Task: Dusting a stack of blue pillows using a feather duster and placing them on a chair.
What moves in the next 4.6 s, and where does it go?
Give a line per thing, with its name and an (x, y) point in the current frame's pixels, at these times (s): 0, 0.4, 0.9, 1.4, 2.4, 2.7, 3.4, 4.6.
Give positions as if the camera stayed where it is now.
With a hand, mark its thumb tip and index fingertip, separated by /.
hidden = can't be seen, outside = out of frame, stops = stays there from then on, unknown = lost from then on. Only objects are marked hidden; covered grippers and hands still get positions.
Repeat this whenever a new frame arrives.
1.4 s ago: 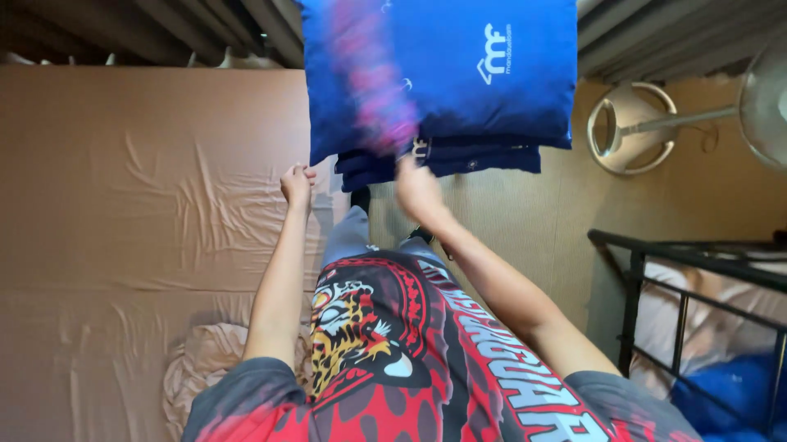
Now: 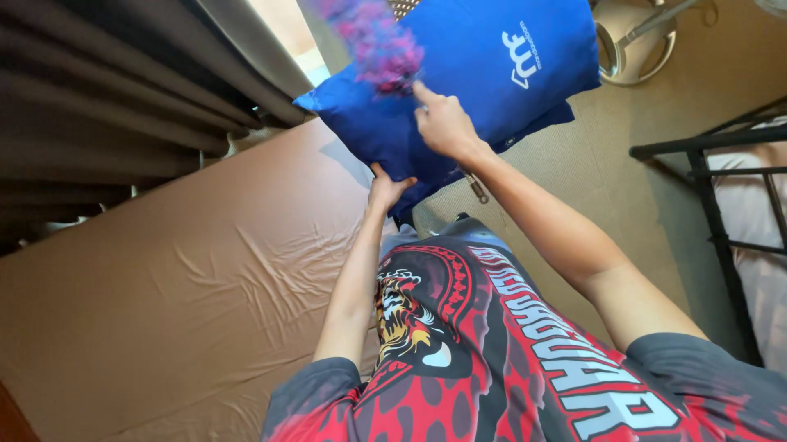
pink and purple feather duster: (375, 43) (384, 83) (397, 45) (491, 32) (386, 73) (585, 85) (548, 62) (678, 110)
blue pillow with white logo: (461, 74) (466, 75) (452, 91) (403, 103) (412, 85) (443, 77) (450, 97) (546, 17)
left hand: (414, 180)/(381, 168) (403, 171)/(373, 162) (348, 117)/(329, 102) (347, 125)/(325, 111) (403, 122)/(386, 107) (436, 112)/(408, 89) (374, 111)/(375, 102) (499, 73)/(505, 64)
right hand: (421, 118)/(407, 97) (451, 145)/(438, 127) (456, 114)/(447, 103) (486, 68)/(480, 56) (444, 149)/(439, 132) (560, 129)/(558, 117) (539, 125)/(537, 108) (628, 189)/(619, 190)

